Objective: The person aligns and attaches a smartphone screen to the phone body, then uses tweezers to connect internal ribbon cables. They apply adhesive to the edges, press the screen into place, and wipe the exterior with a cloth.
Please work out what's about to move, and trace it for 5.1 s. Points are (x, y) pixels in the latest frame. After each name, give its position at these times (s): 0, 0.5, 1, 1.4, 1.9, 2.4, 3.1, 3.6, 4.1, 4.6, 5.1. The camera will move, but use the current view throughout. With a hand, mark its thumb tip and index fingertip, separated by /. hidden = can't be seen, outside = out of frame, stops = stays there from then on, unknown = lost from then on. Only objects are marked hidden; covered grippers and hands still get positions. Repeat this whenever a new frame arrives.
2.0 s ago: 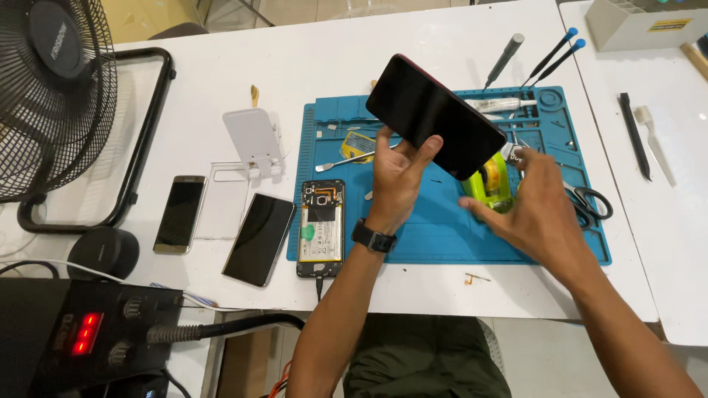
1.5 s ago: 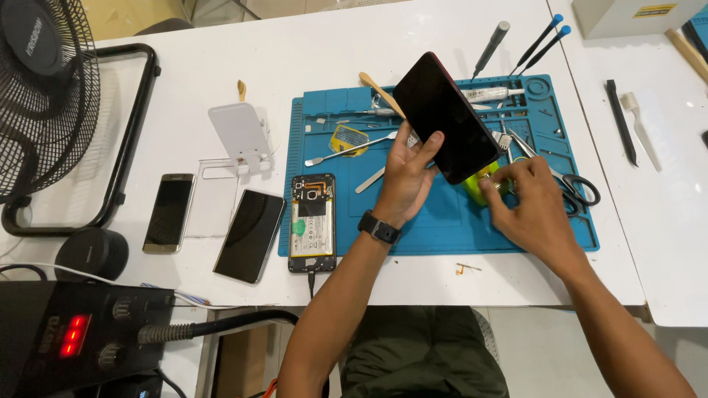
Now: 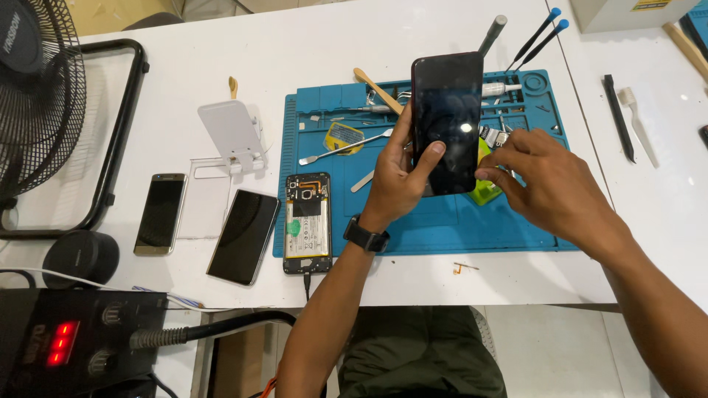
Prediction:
red and black Vivo smartphone: (447, 123) (439, 114) (433, 109) (432, 111) (443, 121) (435, 119) (459, 145) (459, 143) (454, 137) (452, 137) (449, 129)
left hand: (438, 145)/(414, 94) (431, 143)/(403, 91) (428, 138)/(394, 89) (425, 139)/(400, 96) (437, 141)/(417, 101) (428, 134)/(407, 98) (445, 157)/(436, 109) (445, 158)/(432, 109) (442, 154)/(422, 103) (439, 152)/(417, 102) (442, 146)/(423, 105)
right hand: (485, 176)/(483, 169) (481, 161)/(508, 118) (494, 172)/(487, 145) (512, 168)/(510, 147) (496, 177)/(498, 185) (501, 198)/(502, 198) (506, 161)/(513, 88) (484, 152)/(522, 106) (497, 161)/(487, 136) (508, 152)/(488, 133) (489, 173)/(497, 181)

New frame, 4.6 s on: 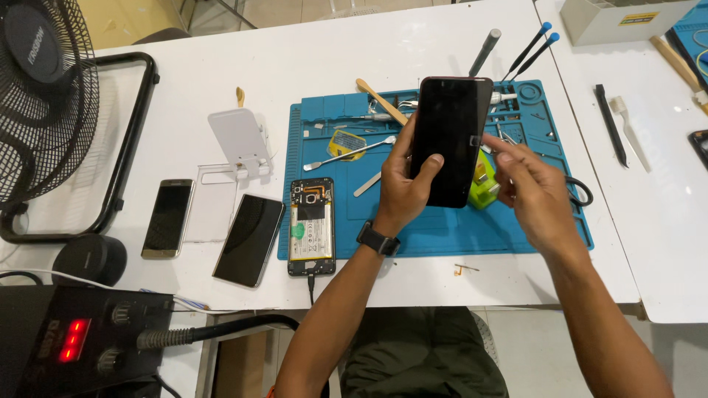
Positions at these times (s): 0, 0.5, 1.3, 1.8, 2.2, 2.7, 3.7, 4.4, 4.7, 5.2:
red and black Vivo smartphone: (450, 142) (447, 135) (453, 140) (465, 144) (465, 142) (464, 142) (479, 172) (424, 118) (429, 120) (435, 127)
left hand: (438, 155)/(417, 109) (441, 150)/(422, 112) (444, 154)/(426, 111) (451, 161)/(440, 113) (450, 162)/(441, 119) (451, 165)/(439, 119) (449, 178)/(455, 125) (423, 139)/(400, 107) (428, 143)/(406, 106) (433, 145)/(416, 111)
right hand: (503, 155)/(484, 138) (487, 177)/(494, 184) (541, 172)/(540, 168) (517, 116)/(518, 105) (514, 112)/(522, 101) (512, 107)/(517, 89) (590, 115)/(498, 130) (467, 178)/(472, 169) (480, 186)/(488, 180) (502, 200)/(497, 204)

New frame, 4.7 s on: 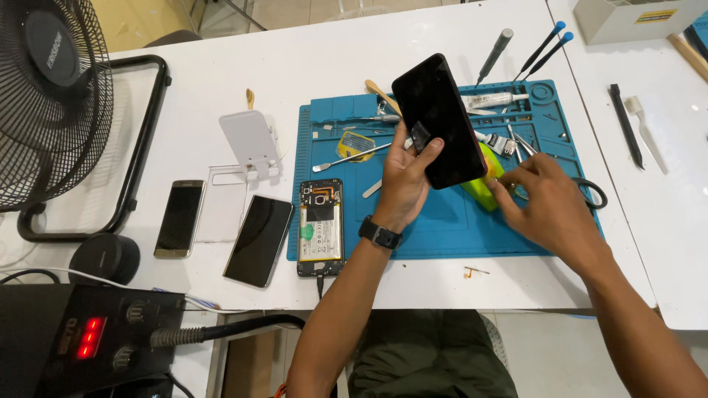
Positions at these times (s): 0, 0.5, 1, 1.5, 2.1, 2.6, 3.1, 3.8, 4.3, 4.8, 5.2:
red and black Vivo smartphone: (439, 121) (445, 128) (451, 126) (453, 128) (438, 119) (428, 115) (425, 114) (425, 119) (440, 126) (442, 125) (448, 127)
left hand: (438, 144)/(416, 107) (444, 146)/(427, 112) (443, 147)/(427, 111) (448, 147)/(425, 110) (437, 143)/(413, 104) (425, 137)/(399, 105) (425, 137)/(398, 106) (425, 140)/(396, 114) (439, 142)/(416, 114) (439, 146)/(421, 112) (446, 149)/(425, 109)
right hand: (490, 187)/(499, 182) (514, 202)/(508, 205) (517, 200)/(511, 197) (487, 186)/(480, 179) (486, 158)/(488, 166) (478, 168)/(467, 157) (473, 162)/(470, 157) (500, 190)/(495, 183) (519, 189)/(516, 198) (529, 188)/(530, 187) (493, 142)/(490, 138)

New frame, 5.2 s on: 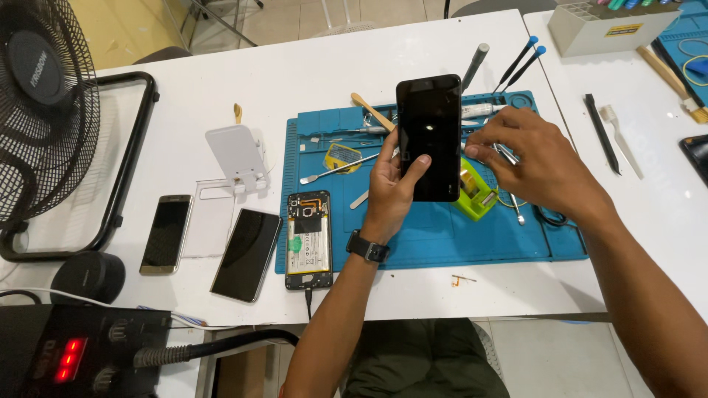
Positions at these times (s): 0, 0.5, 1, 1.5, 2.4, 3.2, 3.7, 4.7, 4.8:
red and black Vivo smartphone: (428, 138) (429, 134) (419, 131) (421, 132) (437, 137) (426, 132) (418, 120) (428, 129) (426, 128)
left hand: (426, 159)/(406, 121) (427, 157)/(404, 120) (418, 155)/(394, 118) (419, 155)/(398, 119) (433, 160)/(412, 118) (426, 151)/(405, 126) (405, 131)/(386, 107) (414, 134)/(407, 119) (411, 132)/(408, 119)
right hand: (471, 152)/(468, 148) (461, 148)/(464, 141) (450, 142)/(475, 126) (456, 143)/(449, 140) (459, 155)/(454, 149) (448, 150)/(454, 135) (465, 195)/(487, 178) (491, 210)/(486, 211) (491, 214)/(489, 212)

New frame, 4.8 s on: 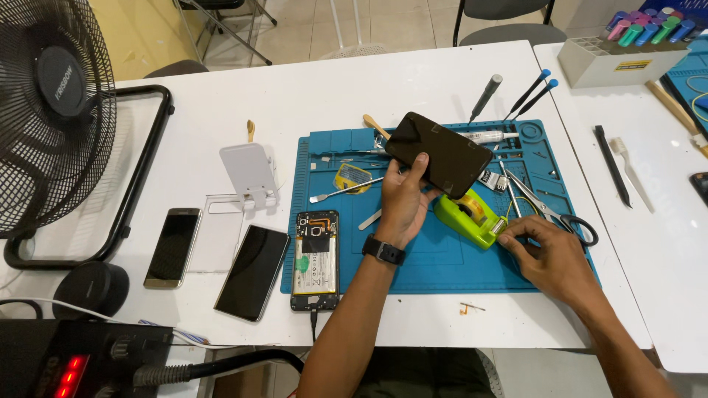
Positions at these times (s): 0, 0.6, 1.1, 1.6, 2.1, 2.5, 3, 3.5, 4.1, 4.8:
red and black Vivo smartphone: (438, 155) (412, 142) (412, 138) (412, 136) (412, 133) (411, 136) (443, 160) (436, 158) (461, 130) (481, 129)
left hand: (424, 158)/(420, 145) (399, 150)/(383, 129) (402, 147)/(373, 126) (404, 150)/(373, 124) (405, 150)/(372, 123) (399, 146)/(367, 125) (424, 163)/(425, 147) (423, 163)/(407, 140) (418, 163)/(417, 150) (459, 180)/(456, 170)
right hand: (502, 243)/(499, 240) (465, 186)/(473, 156) (457, 189)/(470, 144) (450, 185)/(462, 143) (448, 182)/(476, 162) (445, 174)/(445, 185) (468, 208)/(487, 184) (485, 225)/(491, 225) (507, 120)/(504, 114) (496, 139)/(489, 128)

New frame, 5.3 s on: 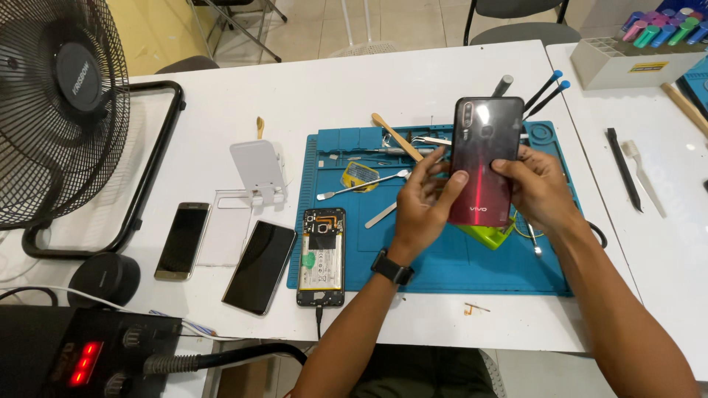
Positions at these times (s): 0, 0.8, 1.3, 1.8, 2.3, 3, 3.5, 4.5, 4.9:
red and black Vivo smartphone: (485, 161) (465, 165) (454, 158) (437, 151) (436, 153) (411, 174) (418, 174) (432, 178) (459, 184)
lime green tape dispenser: (488, 231) (488, 231) (488, 231) (488, 231) (488, 231) (471, 214) (552, 168) (573, 148) (573, 148)
small round teal object: hidden hidden hidden hidden hidden (449, 180) (449, 180) (507, 149) (518, 146)
left hand: (464, 179)/(443, 148) (457, 173)/(451, 156) (444, 167)/(438, 149) (424, 164)/(418, 144) (425, 161)/(419, 146) (407, 167)/(397, 157) (407, 169)/(404, 159) (423, 174)/(413, 164) (453, 179)/(439, 170)
right hand: (493, 162)/(488, 153) (477, 171)/(468, 151) (515, 145)/(477, 139) (516, 136)/(493, 145) (484, 161)/(460, 158) (462, 233)/(456, 176) (531, 164)/(567, 131) (508, 148)/(518, 129) (512, 170)/(506, 158)

